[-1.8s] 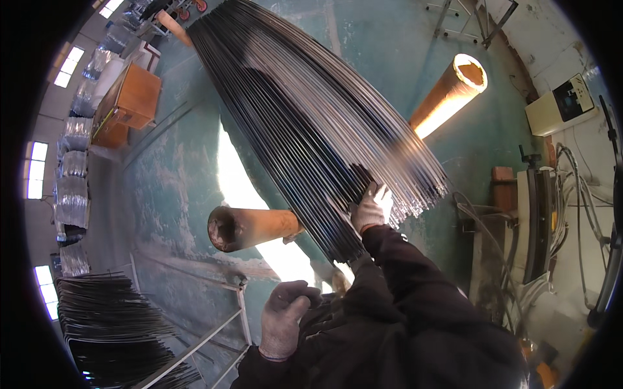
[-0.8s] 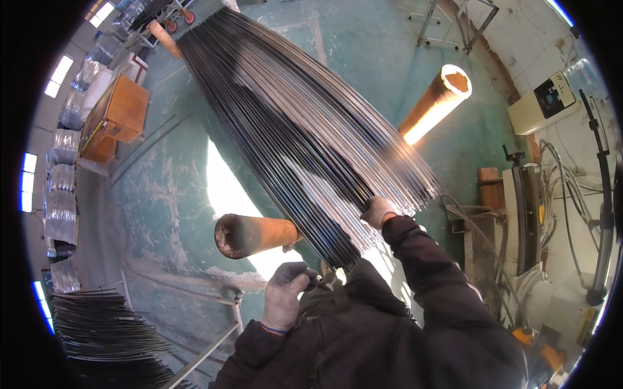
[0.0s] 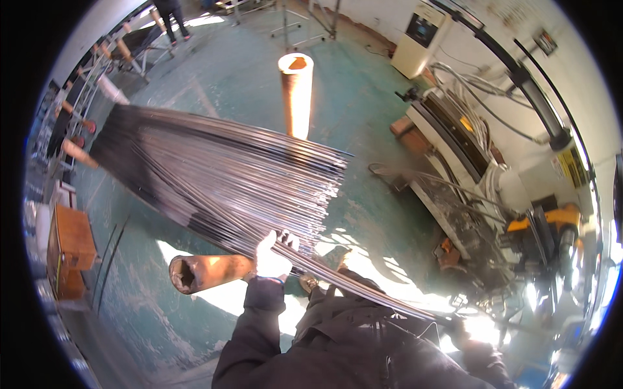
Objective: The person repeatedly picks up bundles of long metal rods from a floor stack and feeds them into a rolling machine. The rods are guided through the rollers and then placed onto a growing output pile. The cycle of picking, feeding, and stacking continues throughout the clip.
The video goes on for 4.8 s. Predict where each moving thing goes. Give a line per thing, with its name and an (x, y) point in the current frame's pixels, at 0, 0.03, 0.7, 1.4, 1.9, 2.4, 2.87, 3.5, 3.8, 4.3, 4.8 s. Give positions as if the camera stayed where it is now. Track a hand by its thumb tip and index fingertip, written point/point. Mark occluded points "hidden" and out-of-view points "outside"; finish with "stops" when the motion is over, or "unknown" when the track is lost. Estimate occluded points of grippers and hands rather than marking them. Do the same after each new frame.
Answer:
bundle of long dark metal rods: (282, 251) (288, 253) (495, 258) (542, 244) (531, 245) (544, 262) (544, 264) (544, 230) (527, 212) (517, 220) (492, 263)
left hand: (268, 231)/(277, 230) (277, 233)/(284, 233) (488, 178)/(488, 179) (489, 122)/(488, 131) (497, 140)/(497, 147) (498, 138)/(500, 141) (506, 145)/(507, 148) (514, 161)/(514, 166) (444, 72)/(452, 83) (428, 59)/(427, 63) (422, 78)/(425, 87)
right hand: (445, 329)/(449, 320) (439, 327)/(443, 321) (507, 302)/(507, 297) (544, 278)/(546, 276) (533, 270)/(534, 270) (553, 272)/(548, 268) (537, 292)/(531, 286) (504, 282)/(497, 284) (470, 294)/(464, 298) (460, 302)/(454, 306) (480, 283)/(473, 288)

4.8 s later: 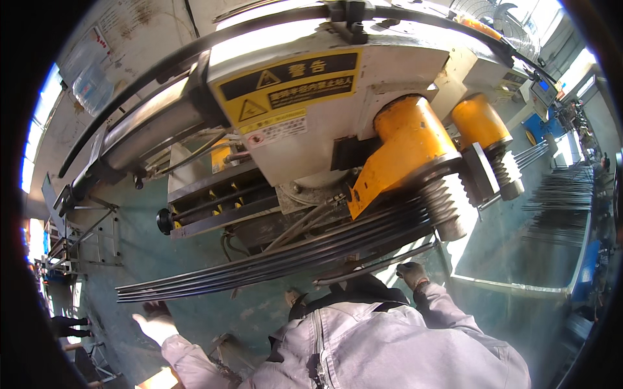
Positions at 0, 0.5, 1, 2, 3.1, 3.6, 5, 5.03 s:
bundle of long dark metal rods: (389, 228) (376, 237) (368, 203) (398, 200) (390, 196) (388, 193) stops
left hand: (135, 312)/(145, 292) (238, 284)/(246, 275) (241, 278)/(250, 278) (74, 250)/(82, 215) (545, 67)/(526, 43) (541, 70)/(526, 47) (514, 45)/(501, 30) (515, 43)/(501, 26)
right hand: (398, 267)/(399, 271) (414, 253)/(413, 256) (438, 263)/(432, 263) (451, 184)/(444, 178) (465, 177)/(459, 168) (465, 176)/(462, 161) (451, 181)/(446, 171) (452, 182)/(447, 171)

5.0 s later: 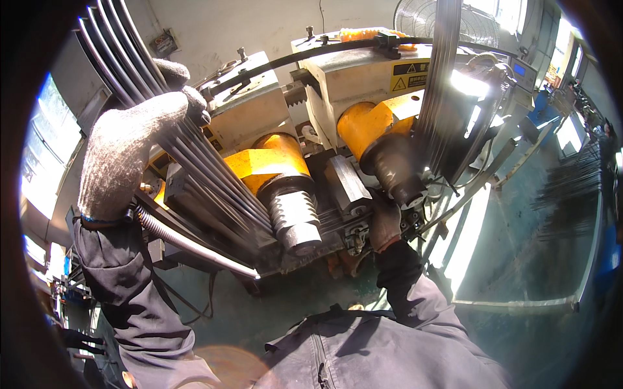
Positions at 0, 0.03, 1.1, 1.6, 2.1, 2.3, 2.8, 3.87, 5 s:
bundle of long dark metal rods: (333, 222) (333, 222) (337, 226) (477, 350) (589, 285) (583, 256) hidden hidden hidden
left hand: (166, 113)/(183, 96) (166, 112)/(181, 94) (168, 113)/(168, 90) (169, 352)/(158, 315) (391, 344)/(393, 340) (439, 335)/(439, 328) (379, 381)/(374, 377) outside outside
right hand: (370, 201)/(363, 191) (370, 202)/(363, 191) (364, 204)/(359, 189) (498, 300)/(494, 301) (589, 289)/(591, 289) (590, 268)/(589, 268) (458, 331)/(458, 321) outside outside

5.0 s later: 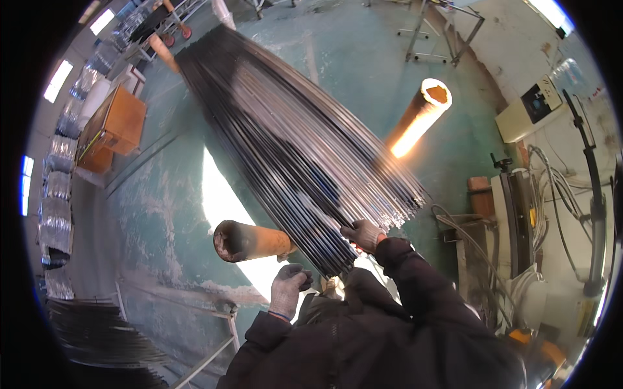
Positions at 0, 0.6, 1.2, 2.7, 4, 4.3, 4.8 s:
bundle of long dark metal rods: (282, 170) (323, 259) (470, 372) (520, 357) (528, 358) (538, 332) (536, 308)
left hand: (302, 274)/(303, 269) (328, 238)/(334, 240) (505, 314)/(509, 307) (552, 290)/(549, 297) (541, 298)/(540, 300) (554, 215)/(553, 221) (540, 160)/(540, 157)
right hand: (341, 232)/(353, 234) (409, 371)/(416, 374) outside (510, 382)/(507, 383) (481, 388)/(480, 384) (463, 375)/(459, 373) (446, 368)/(441, 367)

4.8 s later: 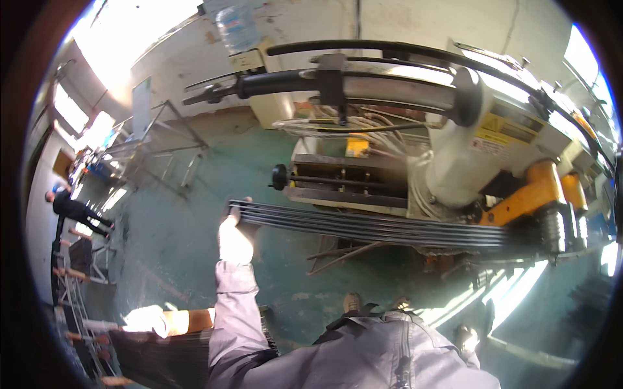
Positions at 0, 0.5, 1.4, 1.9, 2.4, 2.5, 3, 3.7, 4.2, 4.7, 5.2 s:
bundle of long dark metal rods: (438, 234) (486, 248) (490, 247) (494, 233) (540, 235) (543, 238) (565, 244) stops
left hand: (232, 208)/(235, 198) (211, 209)/(231, 195) (409, 251)/(411, 244) (394, 235)/(406, 226) (395, 207)/(411, 208) (417, 196)/(422, 193) (562, 111)/(537, 79) (607, 143)/(603, 137) (607, 137)/(605, 134) (604, 144)/(603, 138) (605, 150)/(603, 142)
right hand: (463, 324)/(460, 329) (460, 309)/(457, 311) (480, 302)/(477, 305) (534, 276)/(531, 273) (556, 240)/(549, 234) (555, 238)/(548, 232) (561, 226)/(557, 222) (557, 229)/(554, 224) (552, 231)/(552, 221) stops

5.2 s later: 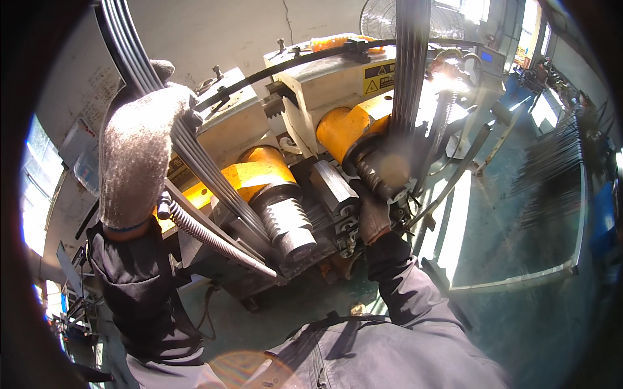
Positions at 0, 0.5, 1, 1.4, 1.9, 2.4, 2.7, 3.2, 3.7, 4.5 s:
bundle of long dark metal rods: (323, 226) (325, 227) (326, 223) (330, 223) (427, 286) (583, 270) (575, 229) hidden hidden hidden
left hand: (180, 111)/(187, 97) (170, 157)/(176, 149) (176, 153)/(176, 124) (178, 150)/(180, 117) (67, 308)/(70, 264) (389, 352)/(392, 349) (430, 343)/(431, 339) (410, 378)/(404, 376) outside outside
right hand: (357, 194)/(352, 183) (352, 201)/(347, 194) (350, 205)/(343, 197) (349, 198)/(345, 194) (418, 252)/(413, 255) (579, 273)/(580, 271) (579, 238)/(580, 238) (470, 312)/(473, 302) (320, 387)/(313, 378) outside

